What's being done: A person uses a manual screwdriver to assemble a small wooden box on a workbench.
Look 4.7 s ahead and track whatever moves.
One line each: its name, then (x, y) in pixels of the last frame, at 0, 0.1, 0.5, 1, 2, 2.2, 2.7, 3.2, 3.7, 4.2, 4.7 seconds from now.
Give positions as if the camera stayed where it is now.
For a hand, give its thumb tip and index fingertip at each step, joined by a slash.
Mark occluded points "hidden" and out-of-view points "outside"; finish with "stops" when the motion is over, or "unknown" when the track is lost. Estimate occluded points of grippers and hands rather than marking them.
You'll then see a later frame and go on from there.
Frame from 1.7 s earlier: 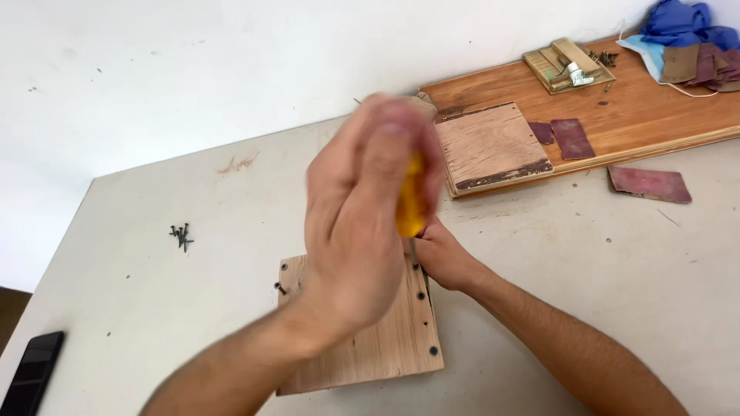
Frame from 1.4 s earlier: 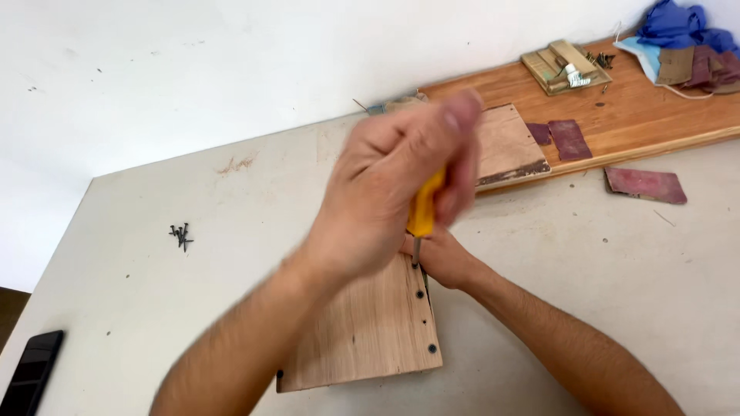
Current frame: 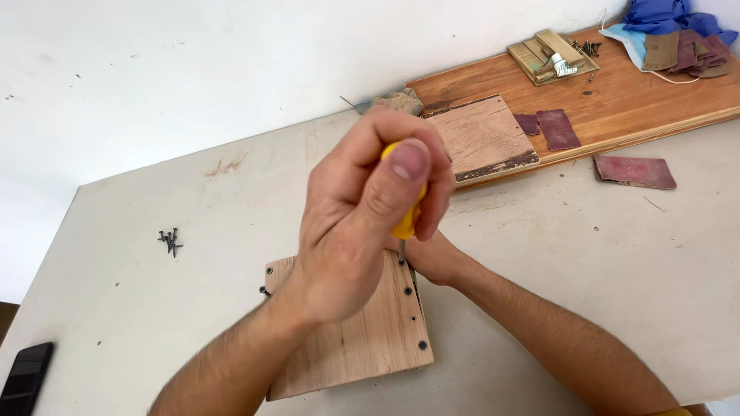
yellow-handled screwdriver: (404, 220) (394, 208) (376, 189) (350, 189) (341, 179) (343, 178) (357, 178) (374, 175) (344, 159) (366, 174) (341, 169)
left hand: (426, 167)/(446, 181) (402, 146)/(434, 165) (382, 94)/(411, 154) (319, 108)/(357, 145) (312, 108)/(340, 145) (308, 107)/(339, 145) (377, 121)/(324, 132) (358, 115)/(393, 104) (386, 124)/(328, 131) (353, 110)/(387, 115) (331, 109)/(345, 110)
right hand: (366, 233)/(364, 242) (366, 233)/(367, 240) (367, 226)/(374, 246) (394, 190)/(352, 223) (380, 206)/(369, 248) (379, 206)/(368, 248) (382, 208)/(366, 245) (390, 196)/(367, 217) (388, 249)/(396, 240) (392, 244)/(408, 244) (392, 242)/(391, 243)

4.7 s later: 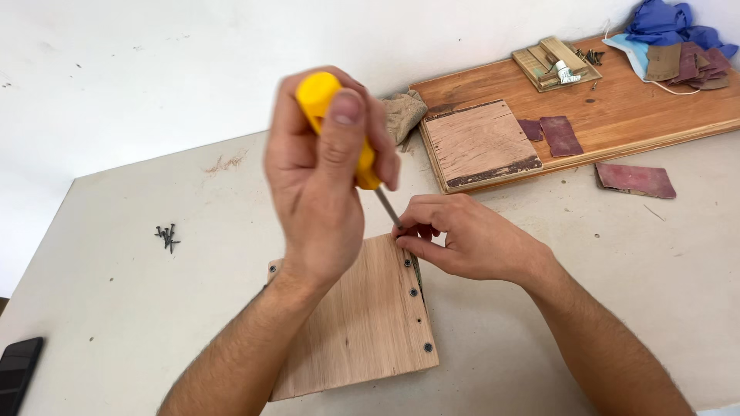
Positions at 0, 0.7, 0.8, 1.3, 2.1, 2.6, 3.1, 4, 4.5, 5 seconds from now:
yellow-handled screwdriver: (361, 165) (329, 226) (329, 229) (336, 237) (334, 237) (340, 243) (348, 249) (348, 277) (384, 244) (376, 199)
left hand: (357, 104)/(366, 107) (383, 211)/(375, 211) (381, 216)/(379, 217) (375, 233)/(379, 239) (379, 234)/(383, 238) (394, 240)/(393, 241) (400, 243)/(395, 238) (391, 277)/(387, 274) (400, 266)/(401, 257) (351, 149)/(380, 151)
right hand: (398, 243)/(397, 244) (400, 242)/(393, 243) (407, 242)/(400, 233) (405, 202)/(391, 228) (403, 210)/(386, 233) (401, 209)/(395, 235) (392, 216)/(391, 248) (391, 210)/(401, 255) (400, 204)/(388, 219) (399, 257)/(385, 248)

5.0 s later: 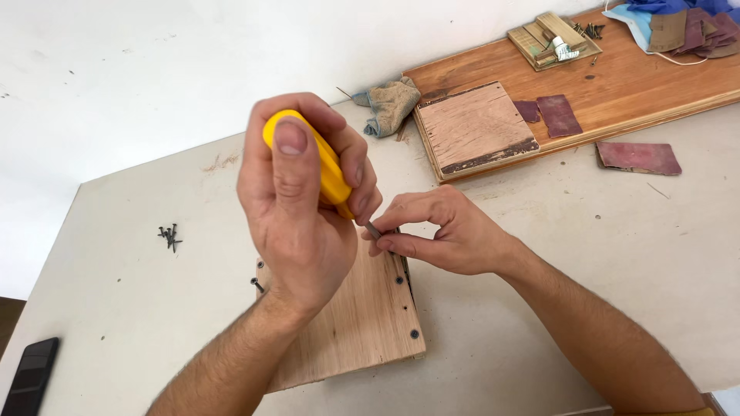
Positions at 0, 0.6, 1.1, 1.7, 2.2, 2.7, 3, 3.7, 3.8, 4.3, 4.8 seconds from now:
yellow-handled screwdriver: (331, 183) (366, 181) (364, 186) (371, 176) (361, 180) (350, 185) (371, 180) (357, 170) (385, 181) (366, 173) (350, 173)
left hand: (292, 130)/(336, 133) (326, 151)/(373, 126) (331, 166)/(389, 125) (384, 170)/(372, 110) (395, 183)/(361, 123) (393, 156)/(345, 117) (373, 170)/(391, 106) (380, 138)/(331, 127) (368, 161)/(397, 92) (380, 161)/(402, 108) (395, 151)/(335, 120)
right hand: (380, 244)/(365, 235) (384, 244)/(372, 243) (379, 248)/(368, 257) (379, 247)/(360, 255) (379, 252)/(364, 260) (374, 250)/(363, 248) (377, 243)/(362, 253) (375, 244)/(373, 251) (378, 240)/(379, 249) (377, 235)/(388, 240) (377, 244)/(374, 243)

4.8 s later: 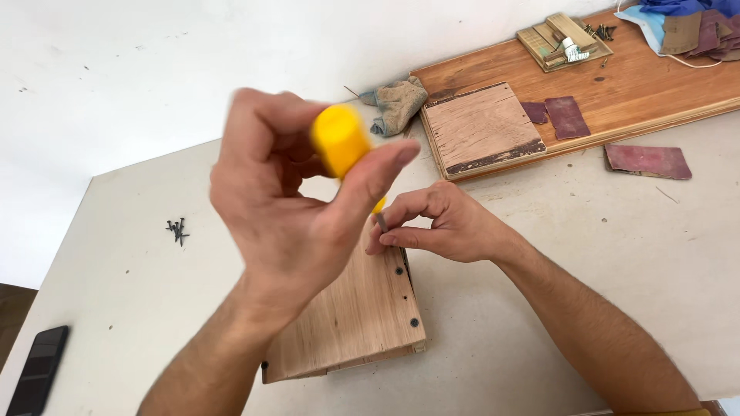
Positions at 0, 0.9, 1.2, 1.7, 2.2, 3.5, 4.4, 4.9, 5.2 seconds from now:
yellow-handled screwdriver: (356, 168) (324, 175) (319, 205) (331, 228) (333, 228) (315, 212) (335, 212) (355, 209) (357, 210)
left hand: (401, 146)/(342, 115) (388, 131)/(316, 133) (370, 178)/(366, 172) (378, 211)/(374, 197) (380, 212)/(377, 192) (358, 202)/(359, 210) (377, 226)/(367, 221) (389, 225)/(371, 225) (382, 227)/(375, 225)
right hand: (381, 241)/(378, 240) (385, 238)/(370, 242) (382, 187)/(363, 220) (385, 198)/(371, 223) (390, 200)/(375, 227) (374, 199)/(368, 225) (379, 203)/(367, 225) (381, 200)/(372, 224) (376, 196)/(369, 223)

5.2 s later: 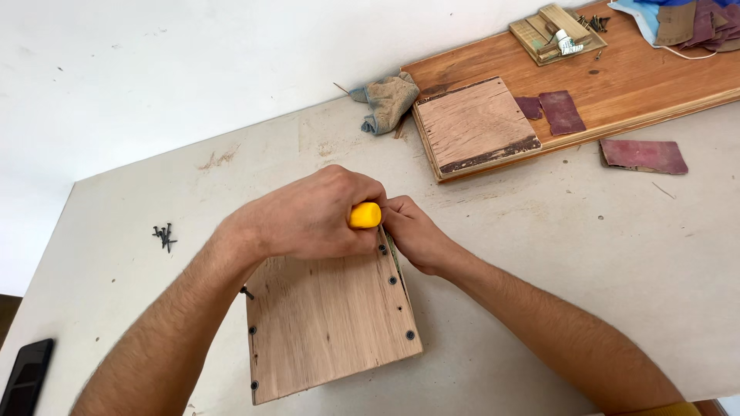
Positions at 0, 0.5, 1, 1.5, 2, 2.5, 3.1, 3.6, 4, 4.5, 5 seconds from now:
yellow-handled screwdriver: (347, 216) (324, 231) (333, 226) (328, 228) (329, 234) (330, 234) (316, 238) (321, 235) (322, 240) (225, 218) (214, 286)
small wooden box with screws: (332, 307) (331, 307) (343, 311) (341, 311) (340, 311) (342, 310) (342, 313) (342, 311) (343, 314) (333, 325) (311, 337)
left hand: (374, 233)/(366, 232) (377, 224)/(369, 215) (380, 221)/(375, 209) (375, 227)/(378, 214) (369, 228)/(384, 219) (356, 228)/(374, 223) (348, 234)/(353, 234) (364, 223)/(355, 232) (384, 223)/(376, 234) (323, 172)/(311, 169) (143, 234)/(204, 187)
right hand: (368, 198)/(362, 226) (374, 189)/(361, 219) (385, 194)/(370, 219) (378, 189)/(364, 218) (375, 185)/(371, 222) (370, 186)/(369, 224) (368, 188)/(380, 228) (369, 189)/(380, 230) (368, 189)/(374, 228) (385, 202)/(363, 243) (405, 219)/(387, 221)

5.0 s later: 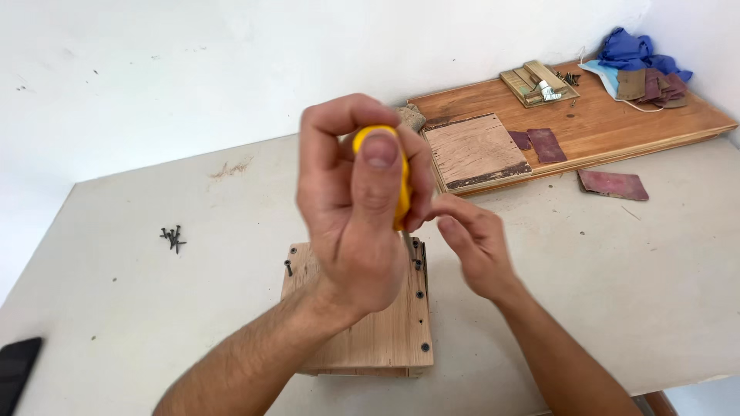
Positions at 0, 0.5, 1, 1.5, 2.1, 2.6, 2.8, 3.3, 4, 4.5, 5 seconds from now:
yellow-handled screwdriver: (397, 191) (404, 176) (409, 183) (416, 187) (449, 152) (462, 178) (430, 197) (425, 204) (440, 203) (456, 210) hidden
left hand: (379, 143)/(390, 129) (428, 151)/(399, 148) (418, 148)/(395, 147) (396, 113)/(463, 133) (434, 137)/(453, 114) (468, 195)/(458, 149) (486, 216)/(437, 152) (472, 196)/(440, 177) (476, 221)/(472, 175) (500, 233)/(476, 187) (405, 135)/(405, 170)
right hand: (444, 210)/(424, 214) (422, 251)/(414, 244) (418, 250)/(411, 243) (411, 257)/(417, 246) (434, 234)/(435, 223) (449, 237)/(428, 237) (408, 248)/(425, 252) (429, 254)/(423, 231) (434, 242)/(425, 238) (446, 255)/(423, 224) (411, 258)/(401, 245)

